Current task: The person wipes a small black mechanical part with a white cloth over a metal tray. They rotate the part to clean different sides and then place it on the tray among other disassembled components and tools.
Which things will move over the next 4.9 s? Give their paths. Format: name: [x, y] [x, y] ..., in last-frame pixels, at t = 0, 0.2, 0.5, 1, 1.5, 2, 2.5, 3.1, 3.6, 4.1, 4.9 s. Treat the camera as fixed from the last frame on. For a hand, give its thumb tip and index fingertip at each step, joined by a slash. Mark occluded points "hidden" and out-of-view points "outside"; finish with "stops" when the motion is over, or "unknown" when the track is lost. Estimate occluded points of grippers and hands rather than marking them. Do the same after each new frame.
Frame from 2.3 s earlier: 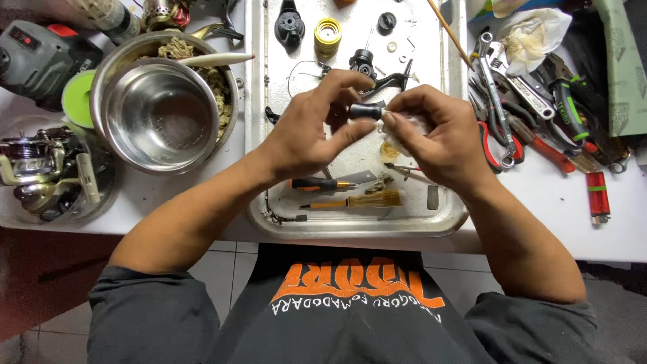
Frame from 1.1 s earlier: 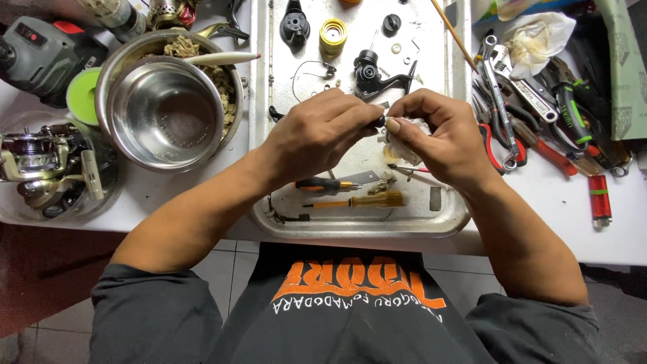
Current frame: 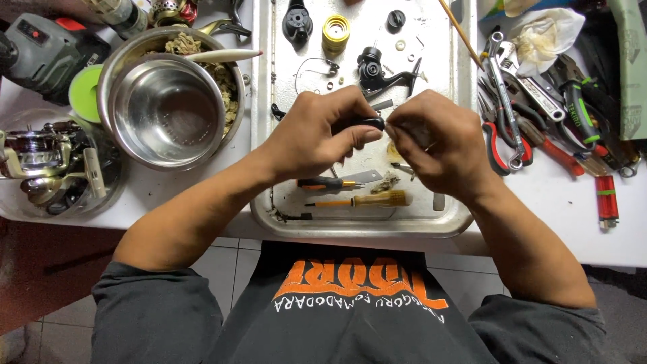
small black reel handle knob: [370, 123] [373, 135] [361, 111] [371, 119] [373, 156] [373, 163] [372, 165] [373, 165] [363, 133] [367, 131] [348, 113]
white wiping cloth: [412, 136] [402, 107] [432, 108] [431, 117] [434, 118] [431, 121] [430, 121] [433, 121] [436, 119] [437, 123] [424, 128]
left hand: [375, 132]/[376, 121] [372, 123]/[367, 139] [362, 106]/[350, 125] [362, 134]/[373, 117] [368, 168]/[386, 150] [369, 175]/[387, 157] [369, 176]/[385, 159] [370, 175]/[385, 158] [375, 141]/[376, 129] [369, 136]/[377, 127] [355, 128]/[368, 114]
right hand: [391, 128]/[386, 121] [388, 127]/[384, 135] [425, 99]/[424, 103] [425, 110]/[429, 101] [427, 114]/[429, 103] [423, 117]/[424, 107] [422, 119]/[422, 107] [419, 115]/[421, 108] [420, 111]/[424, 102] [415, 121]/[416, 112] [401, 124]/[397, 116]

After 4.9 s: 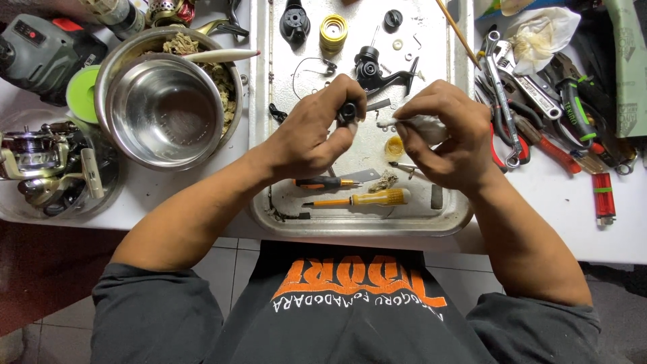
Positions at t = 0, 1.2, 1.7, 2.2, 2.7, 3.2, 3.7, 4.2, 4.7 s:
small black reel handle knob: [347, 113] [307, 97] [317, 107] [343, 145] [348, 130] [344, 130] [341, 127] [342, 123] [357, 130]
white wiping cloth: [423, 127] [393, 110] [432, 119] [430, 169] [402, 144] [398, 152] [415, 143] [412, 134] [410, 141]
left hand: [353, 128]/[367, 114] [337, 89]/[331, 108] [350, 103]/[336, 122] [380, 154]/[370, 158] [382, 136]/[375, 142] [382, 126]/[375, 146] [380, 123]/[378, 138] [376, 133]/[372, 134] [360, 146]/[380, 103]
right hand: [399, 123]/[395, 116] [403, 123]/[411, 97] [505, 118]/[498, 111] [410, 171]/[407, 158] [372, 155]/[380, 113] [383, 133]/[376, 135] [389, 127]/[382, 129] [386, 131]/[380, 121] [389, 128]/[383, 129]

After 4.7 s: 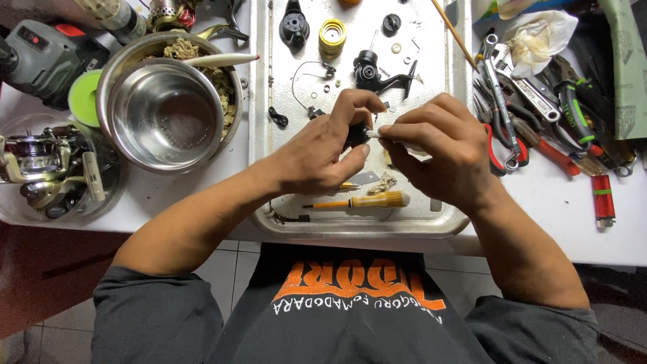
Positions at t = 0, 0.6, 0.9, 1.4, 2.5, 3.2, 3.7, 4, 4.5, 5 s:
small black reel handle knob: [356, 134] [359, 136] [371, 143] [360, 124] [360, 123] [354, 121] [376, 139] [360, 125] [377, 136] [362, 126]
white wiping cloth: [408, 146] [415, 148] [405, 151] [388, 128] [397, 130] [400, 134] [395, 150] [388, 125] [395, 151] [389, 128]
left hand: [359, 151]/[378, 109] [376, 149]/[374, 120] [373, 148]/[377, 140] [374, 133]/[375, 115] [369, 130]/[370, 119] [370, 131]/[370, 118] [370, 142]/[372, 143] [374, 136]/[372, 125] [375, 135]/[379, 137] [373, 138]/[374, 119]
right hand: [387, 133]/[381, 134] [388, 132]/[380, 132] [386, 143]/[383, 133] [383, 129]/[381, 128] [390, 126]/[381, 123] [385, 129]/[382, 115] [388, 139]/[385, 139] [381, 127]/[378, 122] [388, 137]/[384, 138] [380, 132]/[381, 131]

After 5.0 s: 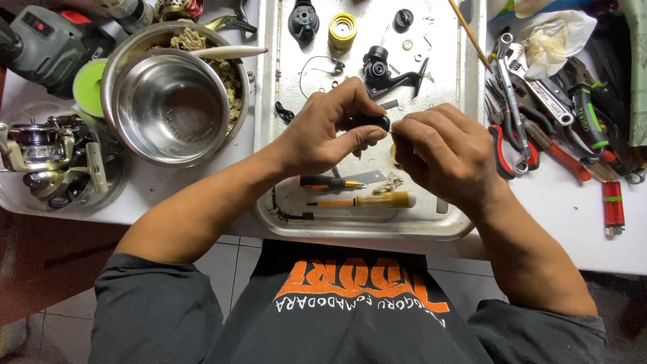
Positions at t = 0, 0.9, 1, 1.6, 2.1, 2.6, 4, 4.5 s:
small black reel handle knob: [370, 122] [369, 123] [372, 127] [367, 122] [371, 122] hidden [373, 127] [365, 104]
white wiping cloth: [397, 125] [405, 136] [405, 137] [398, 127] [414, 131] [409, 141] [407, 137] [447, 113]
left hand: [380, 134]/[382, 115] [380, 132]/[380, 117] [375, 132]/[376, 126] [379, 130]/[380, 117] [376, 129]/[374, 125] [378, 138]/[376, 146] [379, 134]/[374, 128] [367, 107]/[357, 101]
right hand: [388, 129]/[389, 128] [392, 125]/[385, 128] [389, 130]/[387, 127] [392, 122]/[387, 123] [389, 128]/[395, 103] [393, 139]/[390, 130] [389, 130]/[388, 128] [441, 110]/[441, 120]

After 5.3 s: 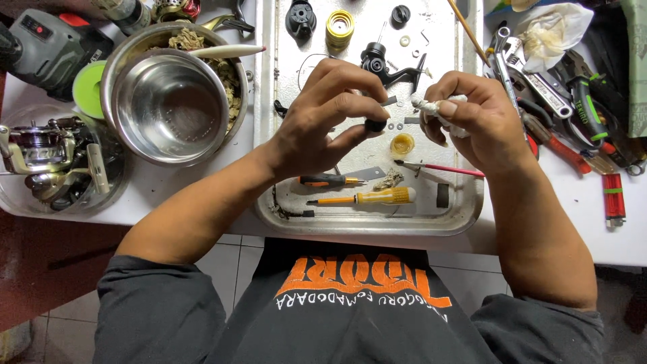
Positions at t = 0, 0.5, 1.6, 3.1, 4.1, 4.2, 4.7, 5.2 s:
small black reel handle knob: [375, 123] [375, 123] [378, 128] [382, 106] [385, 116] [386, 117] [388, 126] [388, 124]
white wiping cloth: [445, 112] [441, 113] [429, 107] [424, 119] [398, 121] stops
left hand: [380, 120]/[381, 115] [382, 124]/[382, 115] [377, 121]/[390, 119] [382, 123]/[395, 86] [389, 127]/[397, 91] [391, 134]/[402, 92] [386, 138]/[399, 108] [389, 141]/[400, 104]
right hand: [440, 108]/[433, 108] [433, 112]/[426, 114] [423, 104]/[418, 91] [426, 101]/[430, 87] [396, 111]/[406, 90] [402, 106]/[417, 87] [402, 109]/[409, 92] [401, 107]/[408, 81]

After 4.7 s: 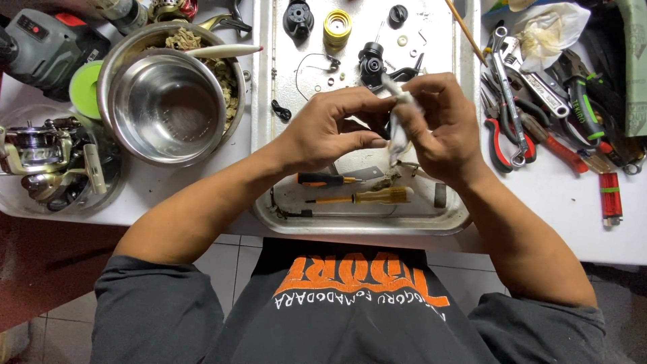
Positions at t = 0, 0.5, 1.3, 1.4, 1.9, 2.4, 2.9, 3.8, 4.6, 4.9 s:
small black reel handle knob: [385, 126] [386, 125] [382, 123] [379, 131] [377, 136] [377, 138] [380, 135] [387, 128] [377, 138] [383, 126]
white wiping cloth: [399, 121] [399, 121] [395, 119] [392, 121] [393, 124] [392, 123] [399, 118] [408, 107] [400, 126] [422, 100]
left hand: [383, 138]/[396, 109] [386, 141]/[397, 105] [379, 135]/[388, 105] [377, 132]/[388, 103] [376, 126]/[384, 112] [376, 129]/[383, 115] [380, 131]/[388, 111] [380, 132]/[392, 109] [378, 130]/[387, 114] [376, 120]/[389, 99]
right hand: [399, 110]/[407, 93] [399, 108]/[406, 82] [386, 124]/[398, 101] [393, 121]/[397, 103] [380, 133]/[391, 107] [391, 132]/[400, 123] [390, 115]/[403, 119] [399, 116]/[410, 116] [374, 139]/[393, 132] [413, 105]/[409, 99]

